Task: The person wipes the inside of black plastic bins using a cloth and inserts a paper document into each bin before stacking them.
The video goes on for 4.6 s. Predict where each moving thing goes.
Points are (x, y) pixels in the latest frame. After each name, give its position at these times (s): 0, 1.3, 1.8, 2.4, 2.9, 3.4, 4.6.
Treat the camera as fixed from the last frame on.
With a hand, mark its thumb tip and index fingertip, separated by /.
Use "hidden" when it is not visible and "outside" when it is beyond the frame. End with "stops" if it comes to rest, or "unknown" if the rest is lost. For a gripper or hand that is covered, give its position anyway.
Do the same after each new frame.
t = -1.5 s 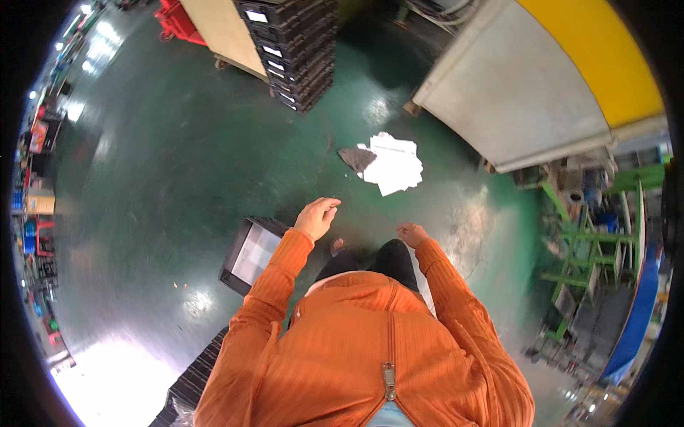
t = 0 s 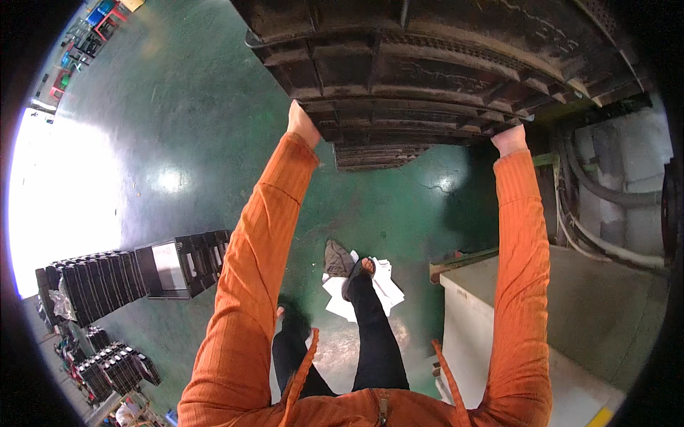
dusty dark plastic bin: (438, 19) (399, 179) (391, 176) (398, 233) (337, 251) (278, 265) (283, 170)
black plastic bin: (422, 66) (381, 235) (384, 229) (383, 251) (381, 283) (381, 283) (368, 244)
black plastic bin: (411, 105) hidden hidden hidden hidden hidden (354, 245)
black plastic bin: (406, 131) hidden hidden hidden hidden hidden (372, 231)
smudged white paper sheet: hidden (398, 165) (389, 171) (396, 173) (346, 193) (313, 199) (286, 152)
left hand: (311, 82)/(325, 78) (340, 211)/(346, 208) (326, 211)/(322, 195) (358, 267)/(352, 240) unknown
right hand: (513, 98)/(498, 90) (434, 221)/(428, 214) (448, 225)/(444, 217) (386, 222)/(385, 215) (312, 247)/(313, 243) (290, 284)/(283, 283) (381, 236)/(378, 222)

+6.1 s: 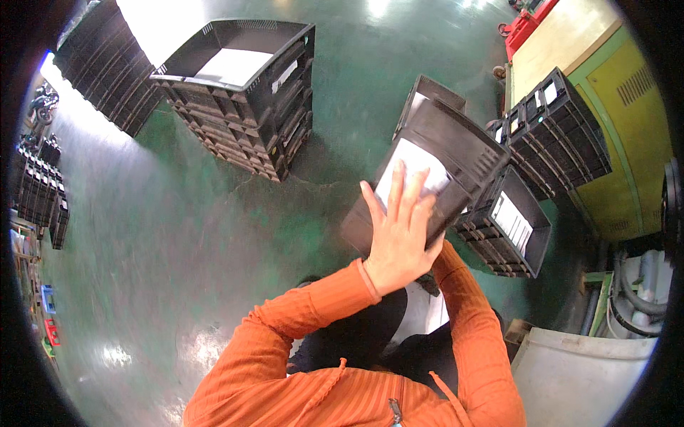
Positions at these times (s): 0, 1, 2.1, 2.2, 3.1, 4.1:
black plastic bin: (430, 176) (471, 179) (440, 175) (447, 173) (437, 191) (409, 208)
gray cloth: (428, 267) (428, 267) (428, 267) (428, 267) (489, 245) (367, 217)
white paper sheet with faint print: hidden (410, 193) (446, 321) (438, 336) (444, 318) (444, 318)
left hand: (437, 231)/(428, 196) (389, 210)/(379, 174) (379, 153)/(380, 129) (387, 153)/(391, 127) (371, 169)/(367, 148) (355, 204)/(350, 193)
right hand: (411, 216)/(411, 202) (424, 186)/(434, 191) (459, 355)/(460, 356) (450, 371)/(455, 378) (497, 261)/(499, 257) (360, 241)/(359, 221)

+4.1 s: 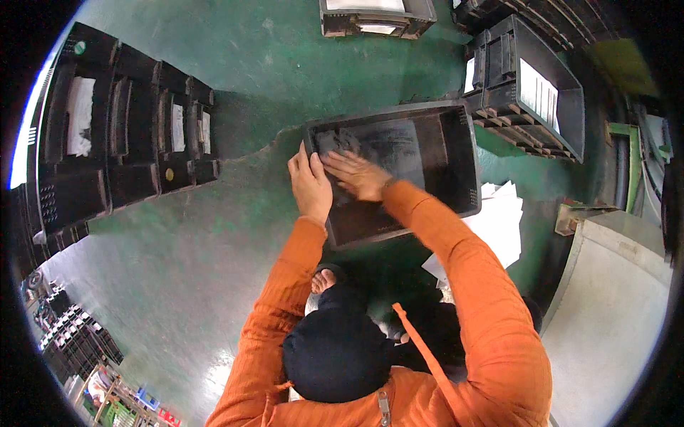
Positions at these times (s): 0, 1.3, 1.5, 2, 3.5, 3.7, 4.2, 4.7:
gray cloth: (340, 155) (347, 205) (427, 166) (354, 194) (420, 222) (340, 222) (364, 130) (391, 157)
left hand: (312, 157)/(299, 143) (323, 152)/(313, 142) (321, 153)/(311, 142) (323, 149)/(314, 139) (332, 155)/(315, 132) (321, 149)/(314, 134) (327, 156)/(321, 142) (332, 156)/(323, 142)
right hand: (347, 184)/(332, 161) (362, 206)/(352, 204) (423, 170)/(418, 160) (350, 197)/(346, 192) (417, 233)/(421, 218) (347, 237)/(343, 223) (367, 144)/(368, 132) (388, 196)/(381, 181)

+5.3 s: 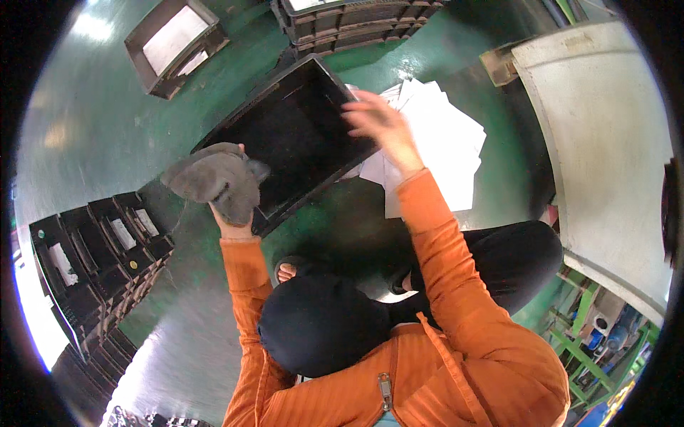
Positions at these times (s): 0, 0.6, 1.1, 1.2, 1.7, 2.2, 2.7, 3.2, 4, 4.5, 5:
black plastic bin: (286, 141) (287, 137) (288, 137) (293, 137) (291, 141) (290, 146) (290, 146) (290, 146) (287, 143) (146, 133) (47, 292)
gray cloth: (219, 179) (229, 195) (226, 205) (232, 200) (218, 215) (181, 265) (198, 276) (210, 266) (370, 91) (415, 65) (352, 61)
white paper sheet with faint print: (444, 144) (444, 144) (444, 144) (442, 145) (459, 135) (282, 179) (273, 162) (293, 149) (278, 155) (98, 200) hidden
left hand: (222, 170)/(221, 155) (242, 166)/(239, 160) (243, 184)/(235, 167) (245, 180)/(237, 161) (225, 190)/(221, 183) (186, 234)/(181, 231) (202, 256)/(184, 247) (216, 245)/(205, 233) (346, 188)/(312, 141) (155, 280)/(119, 262) unknown
right hand: (360, 129)/(362, 101) (399, 171)/(405, 160) (397, 167)/(404, 153) (394, 166)/(402, 152) (464, 111)/(461, 111) (260, 121)/(262, 117) (261, 159)/(257, 127) (294, 175)/(273, 142) (376, 84)/(364, 79) (424, 35)/(401, 32) (366, 43)/(349, 44)

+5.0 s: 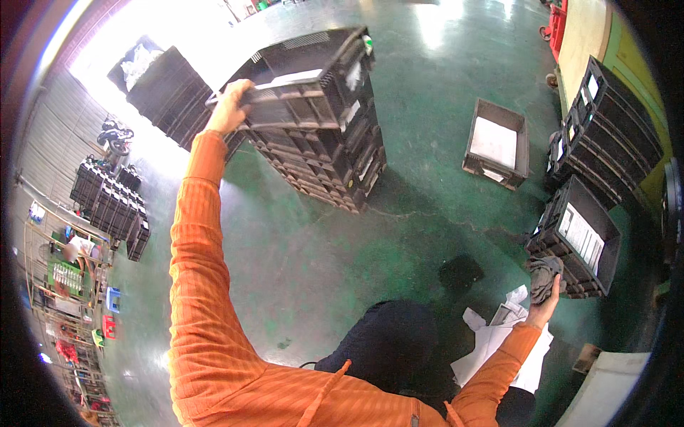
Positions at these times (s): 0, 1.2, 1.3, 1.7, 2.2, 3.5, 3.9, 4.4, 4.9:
black plastic bin: (580, 235) (588, 241) (591, 232) (528, 234) (450, 218) (467, 248) (466, 247) (470, 243) (456, 239)
gray cloth: (544, 276) (551, 267) (558, 256) (512, 290) (420, 330) (451, 337) stops
printed document with dark bars: (581, 237) (587, 242) (587, 233) (526, 236) (451, 224) hidden hidden hidden (465, 232)
small printed paper label: hidden hidden hidden hidden (496, 216) (471, 245) (474, 237) (525, 329) hidden
left hand: (246, 105)/(251, 83) (388, 224)/(405, 220) (374, 232)/(389, 229) (448, 215)/(454, 228) (385, 238)/(389, 223) (446, 251)/(451, 224) (444, 249)/(448, 222) (467, 254)/(467, 216) (473, 285)/(477, 270)
right hand: (559, 276)/(552, 268) (556, 243)/(565, 235) (568, 237)/(577, 231) (480, 267)/(484, 260) (426, 320)/(433, 313) (468, 265)/(463, 254) (471, 262)/(467, 255) (533, 321)/(531, 321) (499, 260)/(500, 256)

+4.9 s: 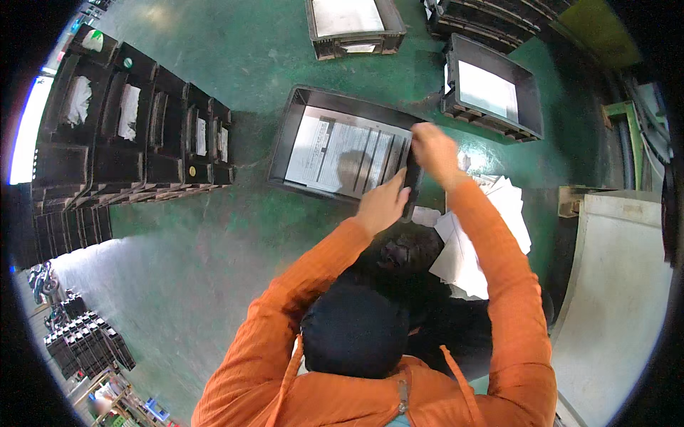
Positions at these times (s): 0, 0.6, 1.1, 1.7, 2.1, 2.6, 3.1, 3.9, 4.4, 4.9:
black plastic bin: (347, 149) (346, 153) (347, 151) (350, 145) (303, 124) (328, 168) (354, 118) (367, 160) stops
gray cloth: (407, 249) (407, 249) (407, 249) (407, 249) (407, 249) (404, 253) (521, 173) (349, 164) (378, 136) (401, 139)
printed document with dark bars: (347, 155) (332, 152) (337, 155) (509, 226) (496, 250) stops
left hand: (400, 190)/(394, 168) (355, 215)/(346, 192) (356, 214)/(346, 191) (338, 197)/(336, 186) (235, 145)/(259, 135) (266, 175)/(283, 173) (338, 135)/(328, 141) (306, 158)/(289, 149) (309, 159)/(295, 142) (307, 158)/(294, 141)
right hand: (416, 142)/(414, 137) (378, 143)/(379, 128) (375, 151)/(380, 130) (539, 232)/(537, 213) (486, 222)/(487, 214) (425, 263)/(428, 255) (546, 168)/(552, 167) (352, 168)/(353, 144) (368, 145)/(382, 127) (419, 149)/(417, 135)

